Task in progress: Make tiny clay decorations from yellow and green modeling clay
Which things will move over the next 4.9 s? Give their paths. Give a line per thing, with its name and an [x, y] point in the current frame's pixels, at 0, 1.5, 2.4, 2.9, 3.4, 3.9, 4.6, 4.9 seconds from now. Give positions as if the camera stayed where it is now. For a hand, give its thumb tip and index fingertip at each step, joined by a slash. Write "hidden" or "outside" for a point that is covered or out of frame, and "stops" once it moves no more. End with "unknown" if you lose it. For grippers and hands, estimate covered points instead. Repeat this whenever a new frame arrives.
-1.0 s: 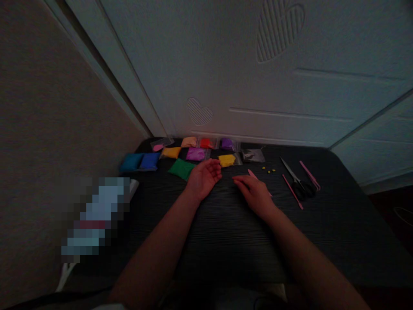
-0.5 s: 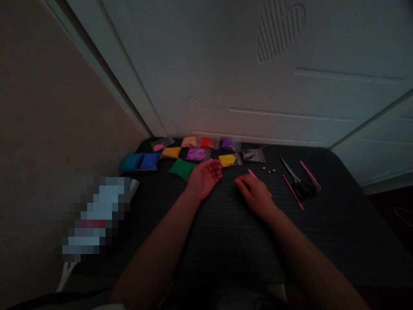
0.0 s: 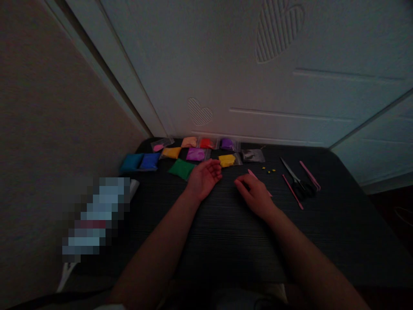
left hand: [212, 161]/[219, 163] [212, 161]/[218, 162] [212, 161]/[219, 162] [211, 161]/[219, 162] [212, 161]/[220, 162] [227, 168]/[236, 178] [235, 177]/[243, 187] [232, 175]/[240, 186]
right hand: [238, 183]/[236, 185] [239, 183]/[235, 186] [237, 185]/[233, 181] [235, 186]/[237, 184] [235, 186]/[238, 185] [236, 185]/[242, 184] [232, 190]/[240, 178] [234, 190]/[241, 175]

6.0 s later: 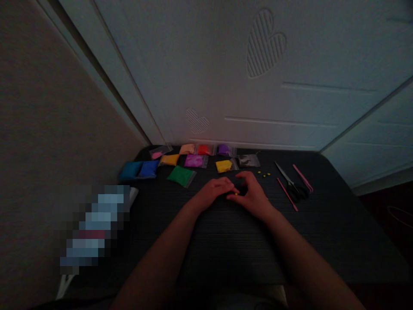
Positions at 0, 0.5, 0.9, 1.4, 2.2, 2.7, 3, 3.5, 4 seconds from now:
tiny yellow clay piece: [236, 195] [240, 182] [249, 158] [252, 167] [271, 166] [273, 177] [274, 173] hidden hidden
left hand: [233, 186]/[239, 193] [235, 184]/[237, 179] [247, 166]/[242, 142] [250, 180]/[251, 143] [261, 171]/[281, 151] [265, 184]/[283, 173] [262, 182]/[277, 166] [274, 194]/[287, 164] [261, 184]/[281, 168]
right hand: [230, 198]/[236, 177] [234, 195]/[241, 170] [278, 164]/[279, 144] [261, 175]/[265, 162] [269, 177]/[278, 163] [272, 189]/[280, 166] [277, 183]/[290, 168] [270, 185]/[286, 157] [263, 188]/[288, 148]

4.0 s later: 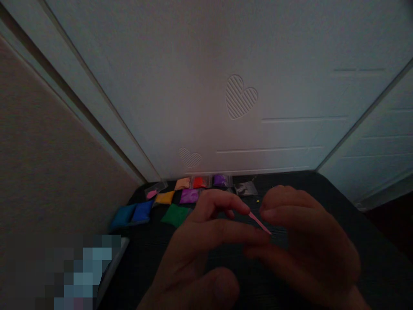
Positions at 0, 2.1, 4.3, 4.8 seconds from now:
left hand: [233, 291]/[263, 241] [228, 306]/[260, 243] unknown
right hand: [252, 254]/[265, 220] [256, 251]/[273, 210] [254, 250]/[263, 212] [253, 257]/[261, 215]

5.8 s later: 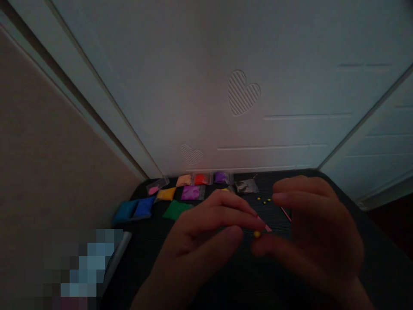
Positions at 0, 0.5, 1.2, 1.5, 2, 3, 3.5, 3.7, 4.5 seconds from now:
tiny yellow clay piece: [257, 233] [228, 195] [226, 183] [220, 191] [225, 220] [222, 216] stops
bag of green clay: [176, 210] [176, 210] [176, 210] [176, 210] [176, 210] [176, 210] [176, 210] [119, 299] [152, 272]
left hand: [241, 225]/[264, 224] [224, 197]/[232, 194] [222, 185]/[226, 175] [222, 195]/[223, 187] [227, 222]/[228, 212] [223, 220]/[224, 214] [204, 222]/[208, 217] [190, 227]/[186, 212] [176, 223]/[176, 211]
right hand: [253, 250]/[277, 198] [260, 231]/[273, 199] [283, 210]/[298, 183] [325, 202]/[345, 177] [402, 184]/[410, 162] unknown

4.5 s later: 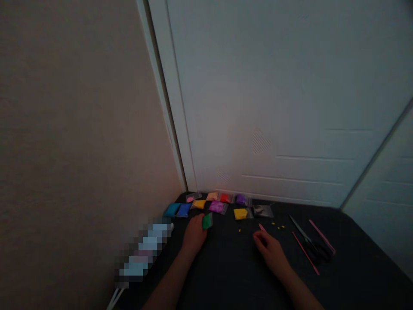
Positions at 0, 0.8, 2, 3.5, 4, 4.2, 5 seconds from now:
bag of green clay: [206, 221] [231, 241] [238, 247] [240, 240] [242, 240] [242, 240] [244, 248]
left hand: [206, 222]/[207, 213] [225, 237]/[225, 237] [237, 256]/[243, 233] [239, 251]/[239, 260] [237, 247]/[239, 247] [237, 245]/[242, 234] [242, 258]/[247, 239]
right hand: [258, 235]/[254, 235] [249, 241]/[246, 248] [245, 247]/[246, 251] [247, 250]/[248, 257] [251, 247]/[252, 251] stops

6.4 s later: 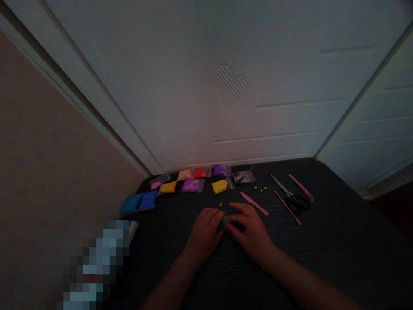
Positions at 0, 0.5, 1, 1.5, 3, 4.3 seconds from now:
bag of green clay: [223, 224] [223, 222] [224, 223] [221, 224] [223, 225] [211, 215]
left hand: [221, 226]/[225, 215] [220, 226]/[225, 215] [220, 227]/[226, 214] [223, 227]/[225, 213] [224, 229]/[227, 212] [212, 221]/[213, 204]

